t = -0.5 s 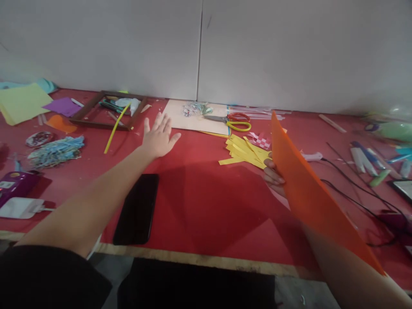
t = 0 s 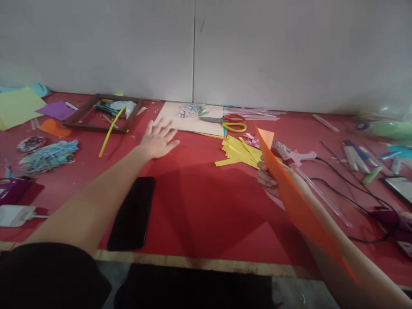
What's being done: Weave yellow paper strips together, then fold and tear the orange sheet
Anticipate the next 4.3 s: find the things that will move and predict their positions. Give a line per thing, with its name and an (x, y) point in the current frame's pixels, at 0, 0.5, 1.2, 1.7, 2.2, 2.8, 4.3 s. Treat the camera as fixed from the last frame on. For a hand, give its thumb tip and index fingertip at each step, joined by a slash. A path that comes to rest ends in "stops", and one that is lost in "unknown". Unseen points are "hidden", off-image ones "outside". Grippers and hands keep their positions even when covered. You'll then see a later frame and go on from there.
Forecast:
orange paper sheet: (284, 185) (265, 176) (192, 130) (195, 131) (193, 132) (216, 182) (214, 229)

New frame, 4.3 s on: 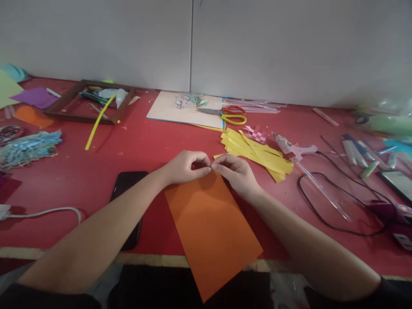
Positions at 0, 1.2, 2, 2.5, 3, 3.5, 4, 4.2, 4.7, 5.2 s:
orange paper sheet: (212, 227) (211, 209) (194, 161) (193, 155) (218, 195) (197, 226) (202, 203) (212, 185) (215, 184) (204, 197)
left hand: (213, 169)/(208, 170) (208, 154)/(204, 158) (168, 121)/(165, 127) (175, 124)/(173, 130) (186, 146)/(178, 141) (185, 145)/(173, 149) (193, 152)/(172, 160) (196, 150)/(181, 151) (179, 129)/(195, 141) (183, 136)/(179, 147)
right hand: (213, 164)/(215, 167) (219, 166)/(219, 167) (243, 158)/(243, 159) (247, 144)/(244, 136) (238, 152)/(219, 165) (230, 169)/(204, 166) (226, 163)/(214, 163) (225, 157)/(229, 157) (228, 153)/(225, 155) (229, 151)/(230, 161)

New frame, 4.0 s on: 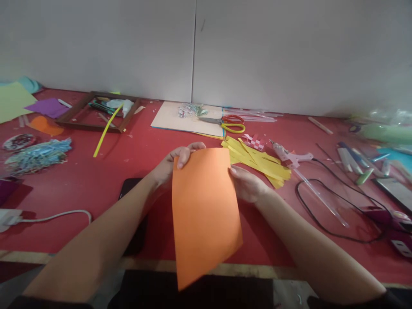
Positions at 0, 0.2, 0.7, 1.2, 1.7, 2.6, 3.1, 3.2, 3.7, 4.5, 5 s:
orange paper sheet: (205, 209) (214, 191) (216, 190) (207, 202) (198, 214) (212, 241) (213, 244) (218, 242) (218, 244) stops
left hand: (197, 161)/(177, 167) (199, 158)/(185, 159) (184, 139)/(197, 150) (188, 146)/(183, 155) (199, 168)/(197, 170) (210, 184)/(204, 189) (211, 186)/(205, 187) (210, 186)/(206, 183) (211, 189)/(207, 184) (208, 185)/(206, 189) (210, 184)/(207, 190)
right hand: (227, 170)/(215, 170) (226, 165)/(230, 164) (228, 161)/(226, 162) (230, 158)/(231, 168) (240, 156)/(246, 152) (211, 184)/(211, 182) (212, 179)/(215, 189) (213, 177)/(216, 189) (213, 181)/(214, 185) (214, 184)/(213, 187) (214, 185)/(214, 187)

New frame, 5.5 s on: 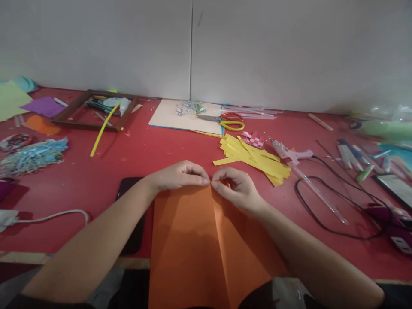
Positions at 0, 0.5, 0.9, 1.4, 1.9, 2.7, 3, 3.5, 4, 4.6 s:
orange paper sheet: (216, 245) (214, 227) (210, 194) (208, 191) (205, 196) (223, 212) (217, 216) (216, 245) stops
left hand: (209, 183)/(208, 188) (204, 175)/(198, 179) (196, 159)/(196, 150) (210, 178)/(206, 155) (202, 160)/(200, 151) (193, 164)/(197, 161) (204, 166)/(201, 171) (209, 185)/(207, 188) (210, 181)/(207, 186) (211, 179)/(206, 185)
right hand: (212, 183)/(213, 186) (235, 172)/(243, 173) (237, 160)/(240, 161) (239, 157)/(238, 158) (238, 156)/(237, 157) (250, 152)/(252, 152) (235, 158)/(238, 155) (216, 183)/(219, 186) stops

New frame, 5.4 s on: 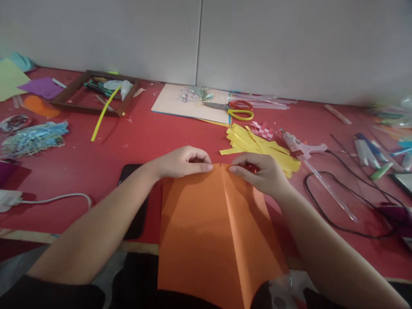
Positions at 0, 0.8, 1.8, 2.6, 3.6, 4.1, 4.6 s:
orange paper sheet: (224, 230) (219, 188) (220, 187) (221, 183) (232, 158) (224, 152) (222, 151)
left hand: (215, 170)/(209, 173) (205, 143)/(199, 151) (201, 139)/(195, 148) (199, 138)/(195, 147) (172, 106)/(179, 111) (189, 130)/(192, 125) (188, 128)/(186, 122)
right hand: (228, 167)/(231, 170) (257, 142)/(263, 141) (256, 146)/(261, 141) (251, 149)/(253, 143) (260, 138)/(264, 135) (258, 140)/(262, 135) (259, 136)/(262, 134)

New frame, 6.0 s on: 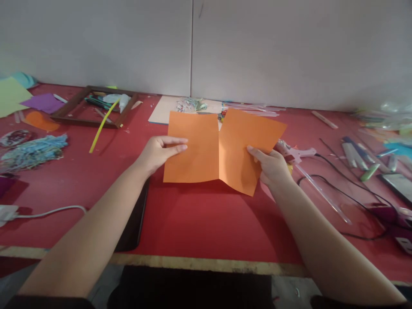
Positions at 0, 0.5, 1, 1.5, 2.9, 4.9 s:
orange paper sheet: (220, 151) (217, 146) (221, 151) (220, 155) (217, 141) (231, 146)
left hand: (187, 145)/(186, 139) (184, 143)/(182, 136) (187, 154)/(190, 142) (187, 147)/(188, 141) (188, 149)/(183, 127) (188, 143)/(183, 137)
right hand: (246, 146)/(250, 145) (252, 143)/(254, 141) (251, 149)/(253, 142) (255, 143)/(259, 141) (249, 145)/(254, 143) (277, 138)/(270, 141)

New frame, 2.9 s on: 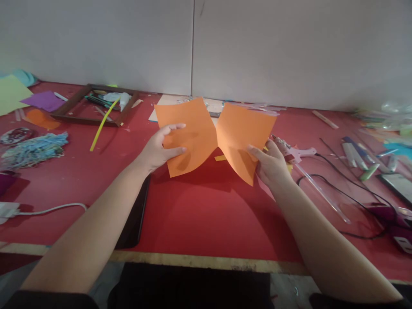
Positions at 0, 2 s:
orange paper sheet: (218, 140) (231, 145)
left hand: (188, 148)/(184, 126) (188, 142)/(184, 136)
right hand: (250, 144)/(254, 142) (277, 137)/(271, 140)

